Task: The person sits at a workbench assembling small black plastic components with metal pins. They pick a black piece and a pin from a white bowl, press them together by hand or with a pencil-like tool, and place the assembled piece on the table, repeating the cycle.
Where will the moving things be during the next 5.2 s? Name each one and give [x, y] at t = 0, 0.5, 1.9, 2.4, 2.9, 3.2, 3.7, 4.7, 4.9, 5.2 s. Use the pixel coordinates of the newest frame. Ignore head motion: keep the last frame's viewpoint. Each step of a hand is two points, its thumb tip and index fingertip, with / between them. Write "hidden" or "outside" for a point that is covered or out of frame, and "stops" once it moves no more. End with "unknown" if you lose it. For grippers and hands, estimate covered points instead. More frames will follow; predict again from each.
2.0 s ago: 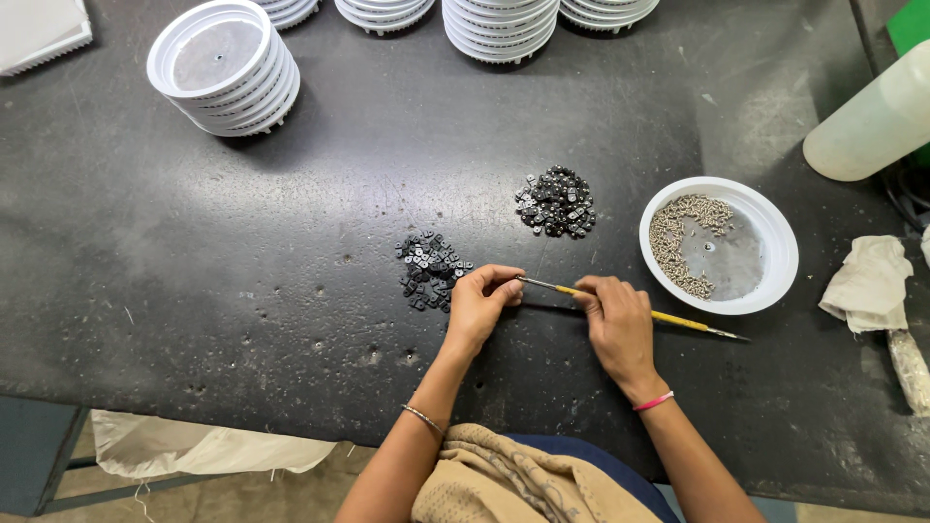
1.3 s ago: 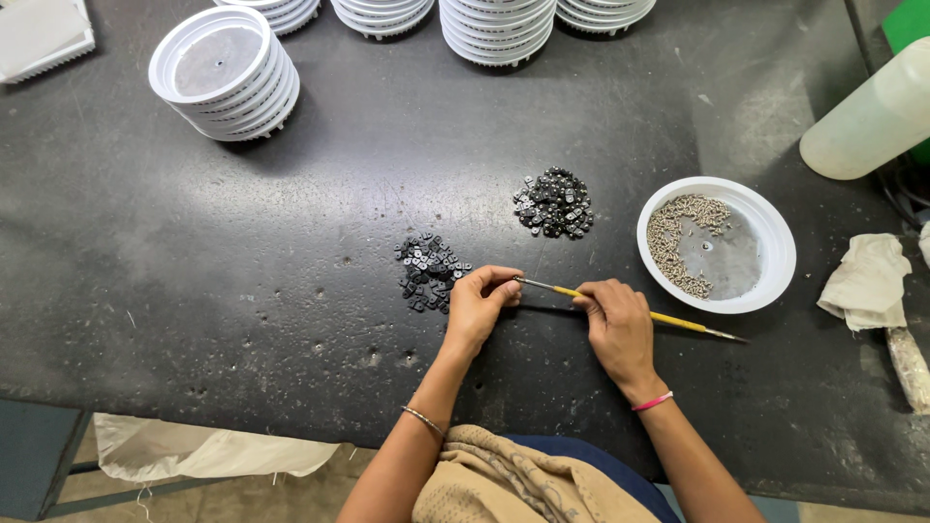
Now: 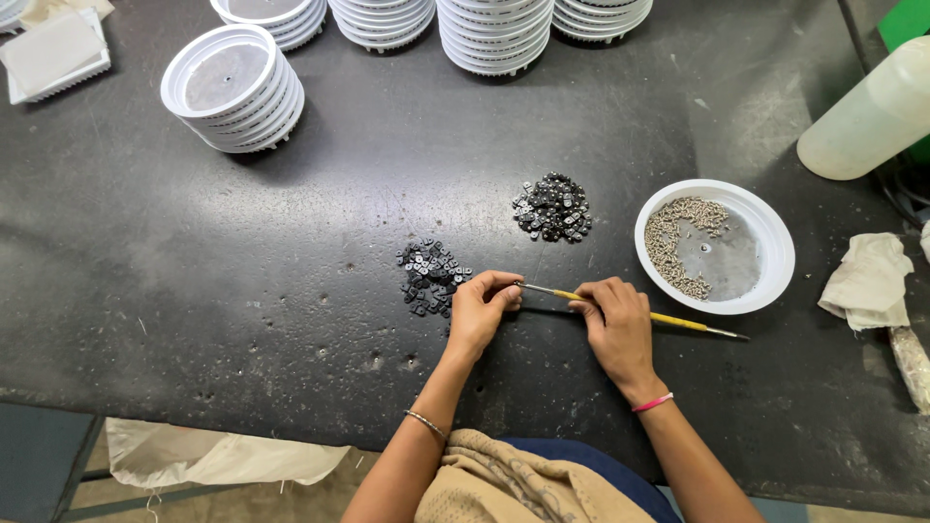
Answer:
small black plastic piece: [519, 283] [514, 236] hidden hidden hidden hidden hidden hidden hidden hidden
small black plastic piece: hidden hidden hidden hidden [529, 261] [548, 269] [550, 274] [551, 287] [549, 279] [535, 270]
left hand: [515, 289]/[519, 279] [510, 243]/[514, 230] [412, 280]/[418, 269] [417, 279]/[410, 277] [521, 268]/[528, 253] [538, 275]/[544, 263] [543, 277]/[543, 272] [544, 290]/[546, 284] [543, 289]/[543, 279] [531, 279]/[527, 274]
right hand: [573, 302]/[579, 296] [566, 296]/[572, 301] [579, 291]/[583, 302] [581, 303]/[584, 301] [701, 235]/[701, 227] [695, 233]/[695, 230] [564, 281]/[566, 275] [559, 286]/[558, 281] [555, 281]/[554, 274] [625, 252]/[624, 243]

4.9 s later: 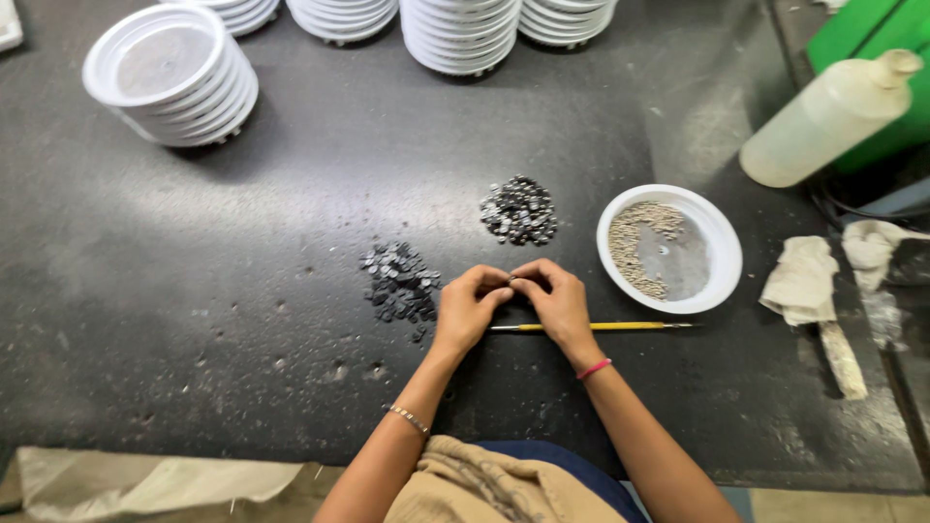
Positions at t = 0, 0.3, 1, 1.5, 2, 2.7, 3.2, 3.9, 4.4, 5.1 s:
yellow pencil-like tool with metal tips: [591, 325] [591, 325] [591, 325] [591, 325] [591, 325] [591, 325] [591, 325] [590, 321] [597, 299] [586, 306]
small black plastic piece: [510, 280] [497, 272] [493, 269] [494, 268] [499, 269] [502, 278] [502, 286] [487, 260] [475, 260] [475, 274]
left hand: [505, 290]/[505, 280] [492, 280]/[489, 275] [488, 276]/[490, 265] [490, 273]/[492, 264] [495, 276]/[495, 270] [498, 285]/[498, 280] [496, 294]/[498, 286] [483, 263]/[480, 259] [475, 268]/[477, 250] [471, 277]/[474, 268]
right hand: [516, 282]/[516, 275] [582, 253]/[582, 245] [634, 235]/[634, 235] [644, 231]/[649, 227] [524, 269]/[523, 267] [511, 279]/[512, 277] [510, 284]/[507, 277] [536, 316]/[541, 300] [546, 283]/[544, 271] [527, 295]/[529, 283]

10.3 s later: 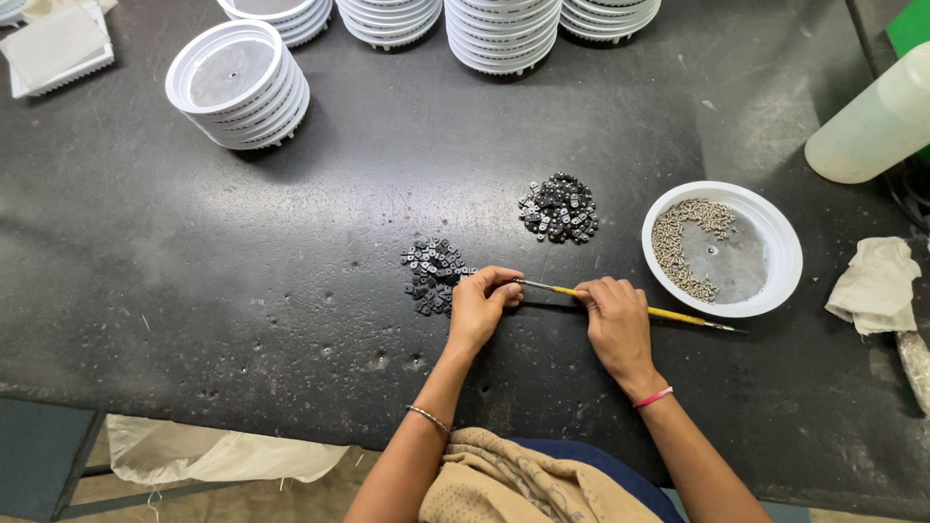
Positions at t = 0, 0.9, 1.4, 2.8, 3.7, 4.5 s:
small black plastic piece: hidden hidden hidden hidden [497, 264] [517, 270]
left hand: [515, 286]/[520, 277] [514, 285]/[518, 275] [510, 269]/[514, 259] [394, 240]/[390, 228] [497, 264]/[496, 258] [511, 271]/[519, 257]
right hand: [576, 293]/[577, 292] [573, 297]/[576, 289] [575, 288]/[577, 291] [572, 289]/[575, 291] [724, 237]/[728, 229] [711, 250]/[710, 242]

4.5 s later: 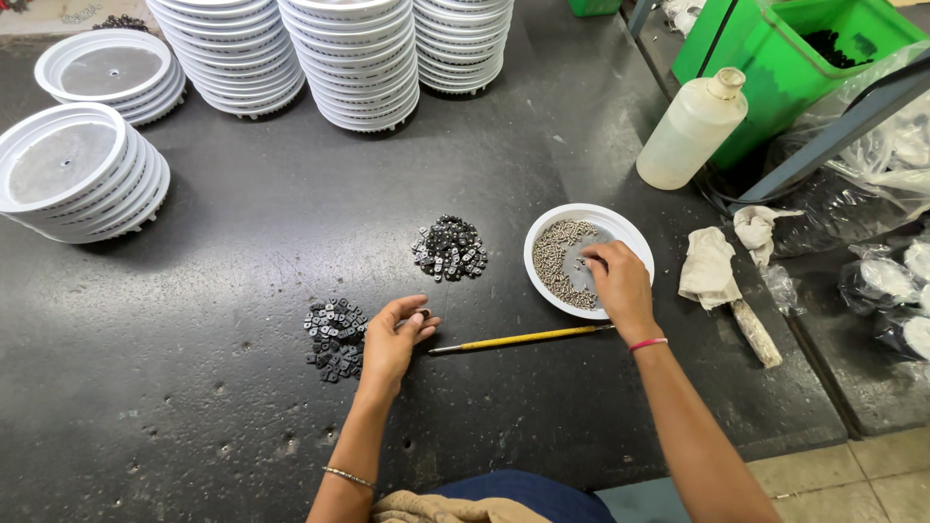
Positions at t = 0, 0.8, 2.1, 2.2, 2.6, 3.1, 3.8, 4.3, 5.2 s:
small black plastic piece: [424, 312] [432, 306] [435, 303] [434, 305] [441, 317] [443, 325] [446, 332] [428, 318] [435, 308]
left hand: [419, 314]/[425, 299] [426, 309]/[432, 300] [429, 305]/[432, 294] [429, 305]/[432, 295] [435, 319]/[435, 313] [437, 329]/[437, 322] [440, 337]/[442, 328] [421, 319]/[418, 314] [432, 314]/[433, 302]
right hand: [588, 261]/[585, 253] [575, 252]/[571, 248] [574, 238]/[580, 235] [566, 239]/[571, 237] [454, 317]/[457, 311] [450, 325]/[455, 318] [459, 329]/[453, 326] [523, 274]/[523, 265] [556, 250]/[558, 246]

